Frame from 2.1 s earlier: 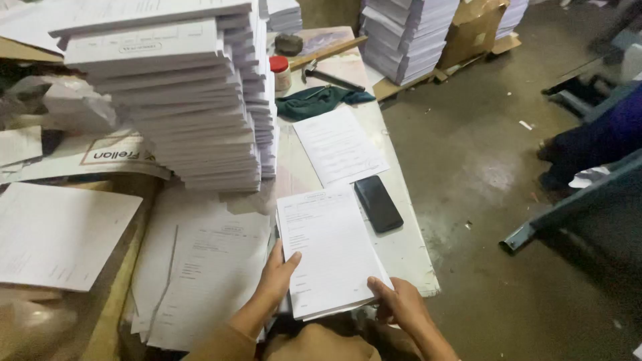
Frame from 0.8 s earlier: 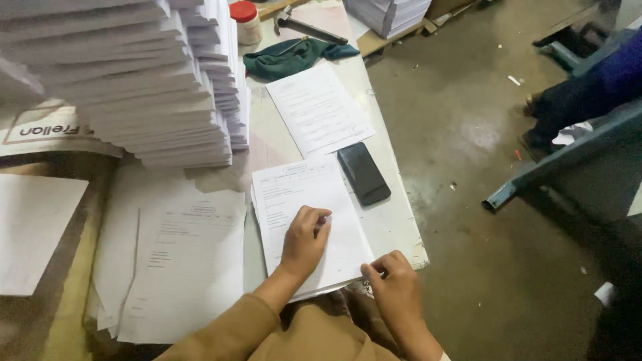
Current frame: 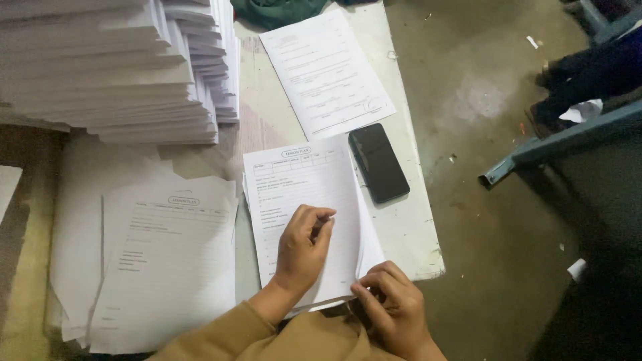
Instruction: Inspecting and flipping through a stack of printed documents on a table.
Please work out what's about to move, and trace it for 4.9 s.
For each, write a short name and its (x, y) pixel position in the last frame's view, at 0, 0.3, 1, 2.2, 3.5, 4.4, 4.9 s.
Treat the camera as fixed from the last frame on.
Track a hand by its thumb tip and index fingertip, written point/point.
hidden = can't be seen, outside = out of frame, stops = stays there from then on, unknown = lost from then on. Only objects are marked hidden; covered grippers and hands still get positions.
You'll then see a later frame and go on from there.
bundle of printed sheets: (305, 223) (306, 221) (314, 221) (321, 218) (316, 219) (173, 251) (172, 267)
left hand: (330, 221)/(334, 215) (327, 220)/(328, 203) (340, 256)/(308, 189) (332, 241)/(282, 183) (334, 239)/(322, 235) (99, 269)/(100, 249) (163, 358)/(129, 278)
right hand: (357, 286)/(360, 291) (349, 298)/(350, 294) (353, 305)/(354, 311) (358, 300)/(362, 308) (358, 301)/(359, 303) (318, 342)/(327, 324) outside/(227, 360)

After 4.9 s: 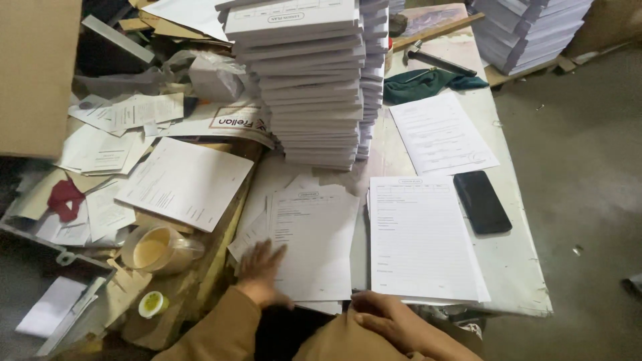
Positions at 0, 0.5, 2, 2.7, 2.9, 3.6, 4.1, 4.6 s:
bundle of printed sheets: (311, 243) (306, 242) (415, 245) (409, 238) (409, 237) (414, 235) (412, 228) (413, 224)
left hand: (293, 306)/(284, 243) (259, 290)/(279, 263) (354, 228)/(344, 216) (370, 225)/(363, 209) (359, 243)/(349, 221) (348, 260)/(332, 212) (346, 240)/(341, 206) (348, 233)/(340, 198)
right hand: (356, 315)/(346, 305) (341, 287)/(337, 267) (478, 237)/(474, 243) (452, 252)/(464, 244) (458, 253)/(462, 243) (478, 254)/(467, 246) (471, 251)/(469, 245) (474, 245)/(487, 234)

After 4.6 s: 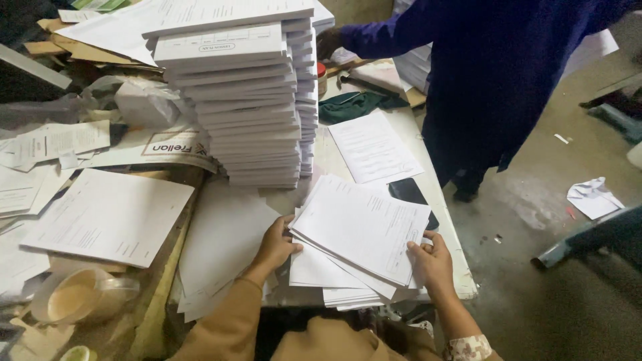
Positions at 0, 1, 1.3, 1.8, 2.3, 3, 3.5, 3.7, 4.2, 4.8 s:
bundle of printed sheets: (359, 233) (359, 231) (359, 229) (366, 233) (366, 232) (366, 235) (358, 230) (365, 247) (360, 248) (368, 256)
left hand: (300, 249)/(289, 216) (297, 244)/(294, 216) (299, 246)/(293, 216) (309, 254)/(299, 223) (304, 256)/(296, 224) (293, 230)/(301, 232) (318, 270)/(309, 241) (306, 261)/(314, 252) (316, 258)/(305, 244) (315, 265)/(318, 250)
right hand: (412, 245)/(422, 234) (413, 241)/(422, 232) (341, 269)/(359, 217) (317, 251)/(333, 222) (351, 251)/(338, 233) (344, 273)/(341, 251) (378, 236)/(381, 209) (329, 278)/(330, 252) (429, 265)/(424, 271) (413, 278)/(411, 257)

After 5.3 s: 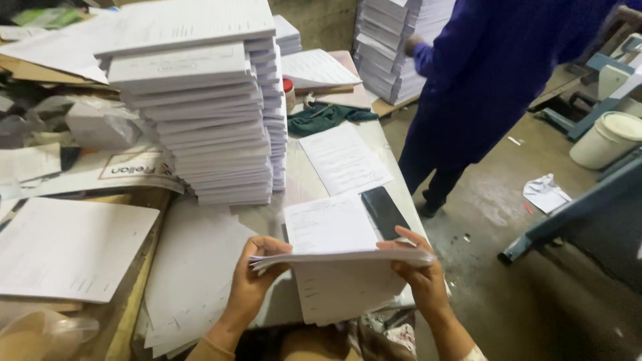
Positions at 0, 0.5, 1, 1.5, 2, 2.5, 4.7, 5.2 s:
bundle of printed sheets: (341, 267) (341, 244) (342, 240) (345, 242) (345, 240) (349, 241) (169, 10) (179, 16)
left hand: (289, 263)/(281, 249) (296, 235)/(284, 220) (300, 231)/(282, 227) (298, 229)/(281, 220) (296, 228)/(277, 207) (301, 239)/(294, 229) (168, 25)/(155, 38) (165, 21)/(171, 46)
right hand: (392, 262)/(397, 229) (382, 240)/(391, 221) (385, 238)/(394, 223) (389, 244)/(398, 230) (378, 252)/(385, 237) (382, 254)/(390, 240) unknown

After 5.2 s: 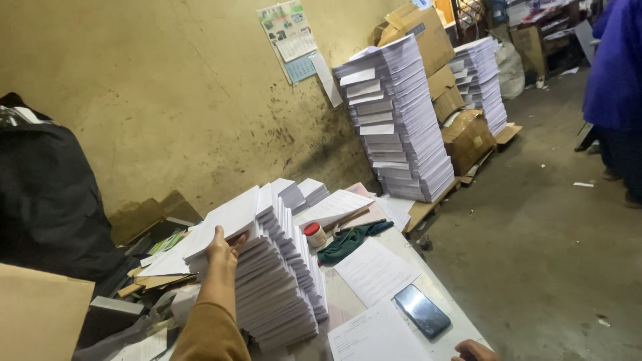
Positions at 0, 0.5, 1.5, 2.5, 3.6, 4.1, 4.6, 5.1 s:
stack of printed forms: (377, 339) (377, 339) outside outside outside outside outside outside
bundle of printed sheets: (223, 221) (217, 240) (217, 240) (217, 240) (217, 240) (217, 240) hidden hidden
sheaf of printed forms: hidden hidden hidden outside outside (519, 340) outside (436, 318)
left hand: (217, 226)/(224, 237) (254, 261)/(265, 268) outside outside outside outside (344, 353)/(340, 351) (343, 351)/(335, 349)

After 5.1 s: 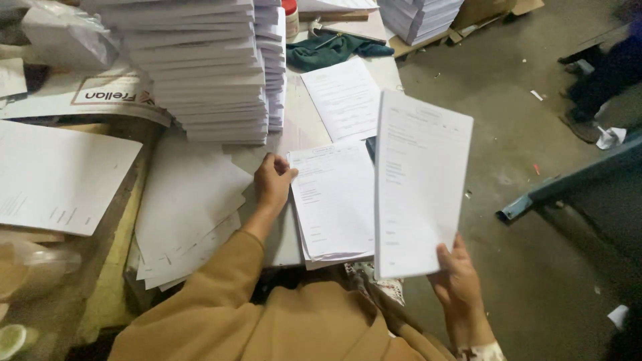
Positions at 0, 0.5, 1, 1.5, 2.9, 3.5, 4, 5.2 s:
stack of printed forms: (335, 203) (331, 212) stops
sheaf of printed forms: (421, 183) (350, 133) (350, 137) (344, 140) (342, 141) (342, 141) (362, 134) (357, 137)
left hand: (295, 172)/(287, 168) (303, 188)/(281, 168) (328, 251)/(291, 224) (347, 240)/(320, 228) (313, 257)/(322, 247) (338, 268)/(358, 251) (296, 222)/(290, 206) (289, 154)/(281, 149)
right hand: (439, 246)/(439, 220) (370, 187)/(374, 175) (367, 190)/(374, 176) (363, 190)/(371, 176) (363, 192)/(368, 176) (364, 191)/(368, 175) (372, 191)/(377, 176) (373, 192)/(378, 177)

